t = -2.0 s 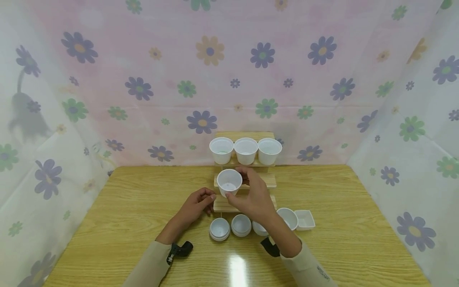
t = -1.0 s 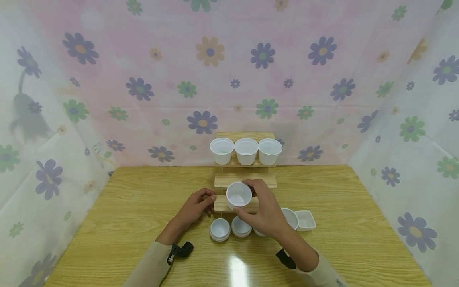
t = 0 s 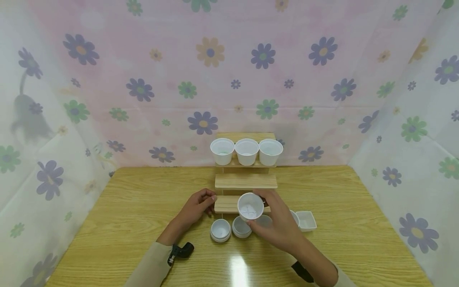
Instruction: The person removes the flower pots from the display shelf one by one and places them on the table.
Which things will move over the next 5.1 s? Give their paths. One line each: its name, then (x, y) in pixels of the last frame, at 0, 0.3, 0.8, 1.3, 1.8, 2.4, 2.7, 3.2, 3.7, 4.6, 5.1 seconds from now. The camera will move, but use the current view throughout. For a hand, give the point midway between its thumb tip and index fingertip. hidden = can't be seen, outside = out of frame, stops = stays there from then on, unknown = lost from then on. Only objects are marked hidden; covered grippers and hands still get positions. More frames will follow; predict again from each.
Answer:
round white plastic flower pot: (250, 206) (256, 211) (261, 216) (261, 217) (263, 219) (270, 221) (273, 225) (277, 227) (276, 231) (274, 239) (280, 246)
right hand: (244, 207) (250, 211) (255, 216) (255, 218) (257, 219) (265, 222) (268, 225) (271, 226) (270, 232) (267, 240) (273, 246)

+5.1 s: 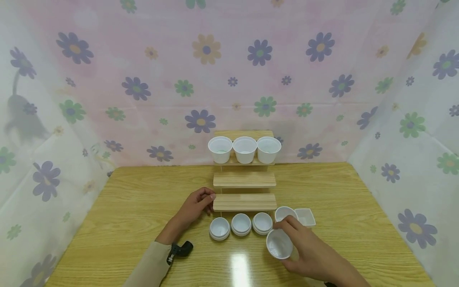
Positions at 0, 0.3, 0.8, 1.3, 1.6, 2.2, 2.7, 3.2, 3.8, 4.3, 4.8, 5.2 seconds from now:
round white plastic flower pot: (279, 244) (280, 247) (276, 249) (274, 250) (275, 250) (286, 249) (297, 248) (308, 245) (319, 240) (329, 233) (332, 226) (333, 219)
right hand: (272, 244) (273, 247) (268, 250) (266, 251) (267, 252) (278, 250) (288, 250) (299, 248) (310, 243) (320, 235) (324, 227) (324, 219)

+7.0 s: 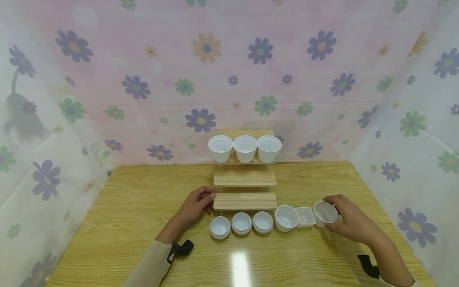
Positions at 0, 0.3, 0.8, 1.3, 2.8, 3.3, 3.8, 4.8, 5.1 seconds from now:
right hand: (318, 214) (315, 210) (310, 196) (301, 182) (279, 147) (269, 148) (267, 150) (272, 150) (274, 151)

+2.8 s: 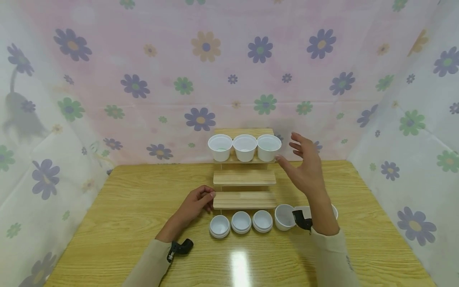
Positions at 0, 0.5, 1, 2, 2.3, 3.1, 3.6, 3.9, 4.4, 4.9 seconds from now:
round white plastic flower pot: (268, 147) (268, 147) (269, 147) (272, 146) (275, 145) (276, 148) (269, 159) (263, 166) (249, 183) (235, 201)
right hand: (279, 146) (269, 147) (267, 149) (271, 149) (274, 150) (276, 154) (270, 167) (264, 174) (251, 191) (236, 209)

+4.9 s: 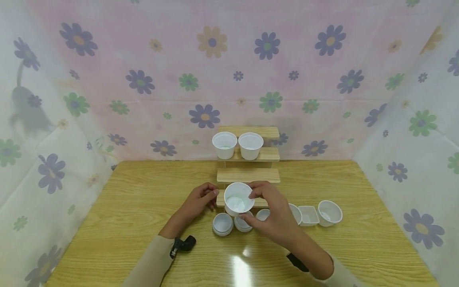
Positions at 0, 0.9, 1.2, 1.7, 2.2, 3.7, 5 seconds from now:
round white plastic flower pot: (239, 199) (222, 227) (218, 236) (217, 246) stops
right hand: (240, 207) (226, 236) (223, 245) (220, 255) (222, 256) (234, 193) (246, 150)

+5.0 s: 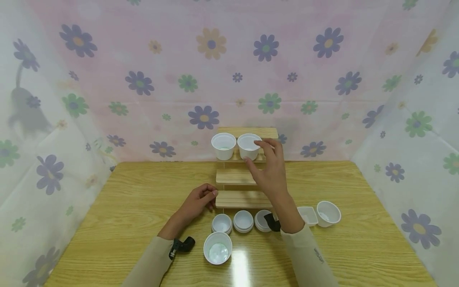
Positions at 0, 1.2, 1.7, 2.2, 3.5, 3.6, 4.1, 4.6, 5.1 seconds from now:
round white plastic flower pot: (249, 147) (251, 149) (250, 152) (248, 162) (245, 187) (245, 188) (244, 199) (247, 216) (247, 231)
right hand: (245, 151) (248, 155) (248, 158) (247, 169) (246, 196) (246, 198) (246, 210) (249, 227) (249, 242)

